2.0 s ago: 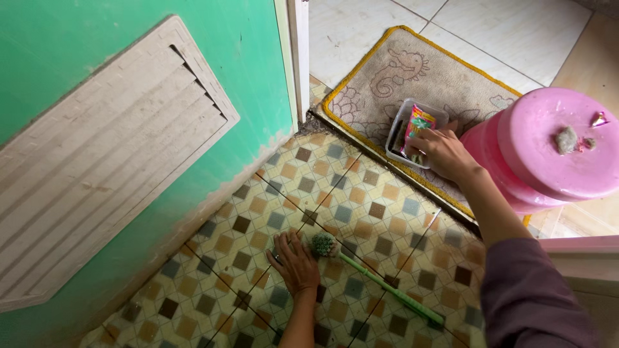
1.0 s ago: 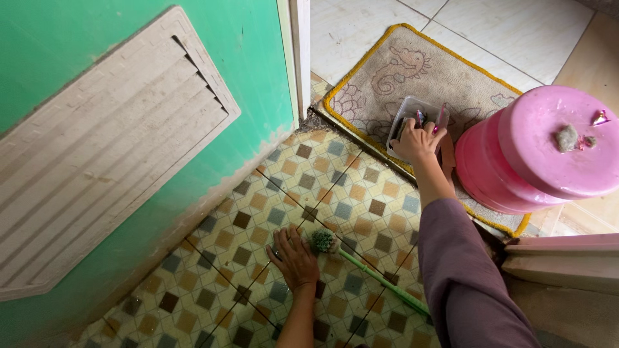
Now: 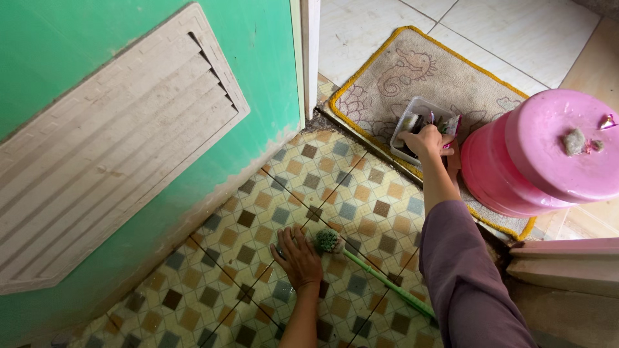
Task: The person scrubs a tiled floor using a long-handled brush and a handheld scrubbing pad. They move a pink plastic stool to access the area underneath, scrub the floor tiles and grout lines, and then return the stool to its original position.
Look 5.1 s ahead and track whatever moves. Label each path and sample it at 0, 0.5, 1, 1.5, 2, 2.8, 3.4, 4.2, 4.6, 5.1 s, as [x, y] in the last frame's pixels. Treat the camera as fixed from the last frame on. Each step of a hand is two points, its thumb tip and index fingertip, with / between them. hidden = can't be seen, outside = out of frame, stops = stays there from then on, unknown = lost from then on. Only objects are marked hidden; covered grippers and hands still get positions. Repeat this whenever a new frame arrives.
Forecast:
dark handheld scrub brush: [411, 127] [423, 198] [492, 283] [504, 266] [493, 277] [476, 235] [466, 234] [361, 159] [448, 228] [498, 280]
left hand: [307, 241]/[295, 226] [308, 241]/[296, 228] [305, 245]/[294, 232] [304, 245]/[294, 232] [307, 251]/[294, 232] [312, 261]/[300, 240] stops
right hand: [399, 136]/[422, 136] [417, 205]/[431, 196] [461, 286]/[479, 274] [475, 280]/[489, 259] [463, 274]/[481, 263] [464, 243]/[462, 227] [456, 245]/[450, 225] [357, 171]/[348, 157] [431, 235]/[433, 217] [476, 274]/[492, 270]

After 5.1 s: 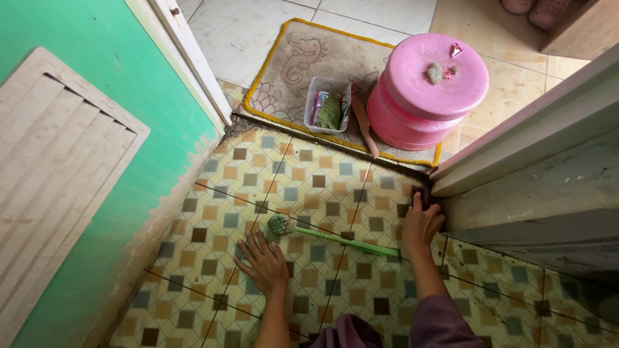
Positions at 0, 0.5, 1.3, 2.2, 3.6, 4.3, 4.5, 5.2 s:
dark handheld scrub brush: [420, 199] [419, 198] [421, 210] [412, 208] [412, 197] [369, 181] [405, 186] [405, 188]
right hand: [412, 205]/[423, 197] [410, 212]/[416, 193] [412, 220]/[422, 202] [403, 218]/[411, 201] [400, 204]/[419, 187] [366, 191]/[376, 173] [392, 193]/[407, 175] [395, 193]/[410, 176]

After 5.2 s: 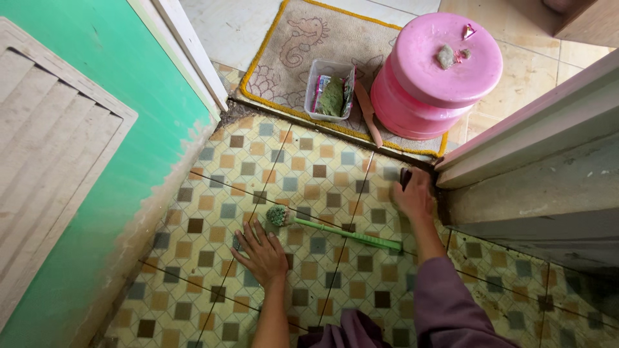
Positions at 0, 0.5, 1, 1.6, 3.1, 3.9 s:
dark handheld scrub brush: [406, 179] [368, 155] [341, 144] [425, 198] [243, 118] [206, 162]
left hand: [271, 235]/[254, 220] [271, 233]/[254, 219] [271, 235]/[255, 220] [271, 237]/[254, 223] [237, 234]/[219, 220] [228, 248]/[208, 238]
right hand: [395, 184]/[411, 167] [367, 167]/[360, 152] [342, 156]/[333, 141] [421, 211]/[425, 192] [249, 132]/[238, 118] [215, 177]/[198, 160]

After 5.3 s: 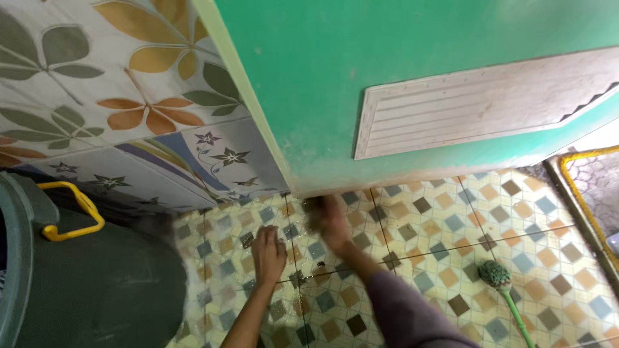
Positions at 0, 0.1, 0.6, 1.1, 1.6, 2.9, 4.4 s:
dark handheld scrub brush: [315, 207] [300, 218] [309, 202] [254, 214] [233, 200] [198, 223] [282, 196]
left hand: [278, 240]/[277, 227] [272, 237]/[270, 223] [228, 240]/[223, 229] [212, 245]/[206, 235] [209, 253]/[202, 242] [199, 247]/[189, 239] [212, 258]/[204, 246]
right hand: [321, 222]/[324, 197] [312, 229]/[311, 205] [316, 208]/[311, 187] [258, 225]/[254, 217] [252, 214]/[231, 202] [214, 231]/[190, 225] [287, 212]/[277, 196]

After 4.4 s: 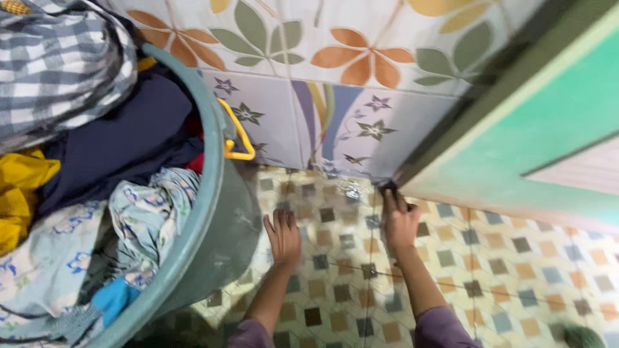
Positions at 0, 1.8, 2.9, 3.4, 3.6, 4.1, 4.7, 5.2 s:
dark handheld scrub brush: [389, 192] [400, 270] [417, 219] [401, 273] [451, 295] [400, 290] [502, 276] [443, 263]
left hand: [292, 227]/[289, 214] [342, 265]/[351, 247] [339, 266]/[330, 228] [340, 269]/[337, 231] [340, 269]/[339, 234] [344, 266]/[355, 245] [337, 270]/[355, 246] [337, 268]/[351, 231]
right hand: [388, 210]/[385, 190] [411, 296]/[410, 282] [412, 237]/[414, 222] [416, 303]/[415, 298] [462, 318]/[462, 304] [407, 318]/[411, 300] [485, 287]/[496, 276] [442, 288]/[445, 270]

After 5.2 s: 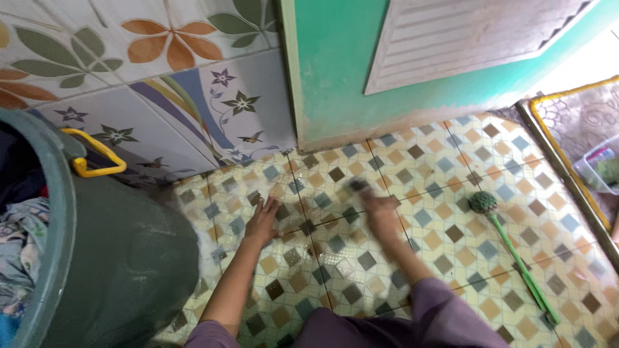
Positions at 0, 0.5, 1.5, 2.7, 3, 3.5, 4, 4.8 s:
dark handheld scrub brush: [362, 189] [290, 190] [285, 179] [398, 208] [367, 229] [544, 198] outside outside
green long-handled brush: [515, 256] [515, 256] [515, 256] [515, 256] [515, 256] [515, 256] [515, 256] [523, 238]
left hand: [279, 235]/[278, 198] [279, 236]/[267, 196] [266, 238]/[241, 198] [261, 233]/[253, 206] [269, 232]/[270, 218] [357, 219]/[363, 193] [423, 233]/[429, 213] [390, 212]/[391, 185]
right hand: [369, 209]/[365, 193] [301, 199]/[305, 194] [299, 199]/[291, 189] [398, 223]/[401, 209] [374, 247]/[366, 242] [559, 195]/[543, 188] outside [542, 278]/[541, 280]

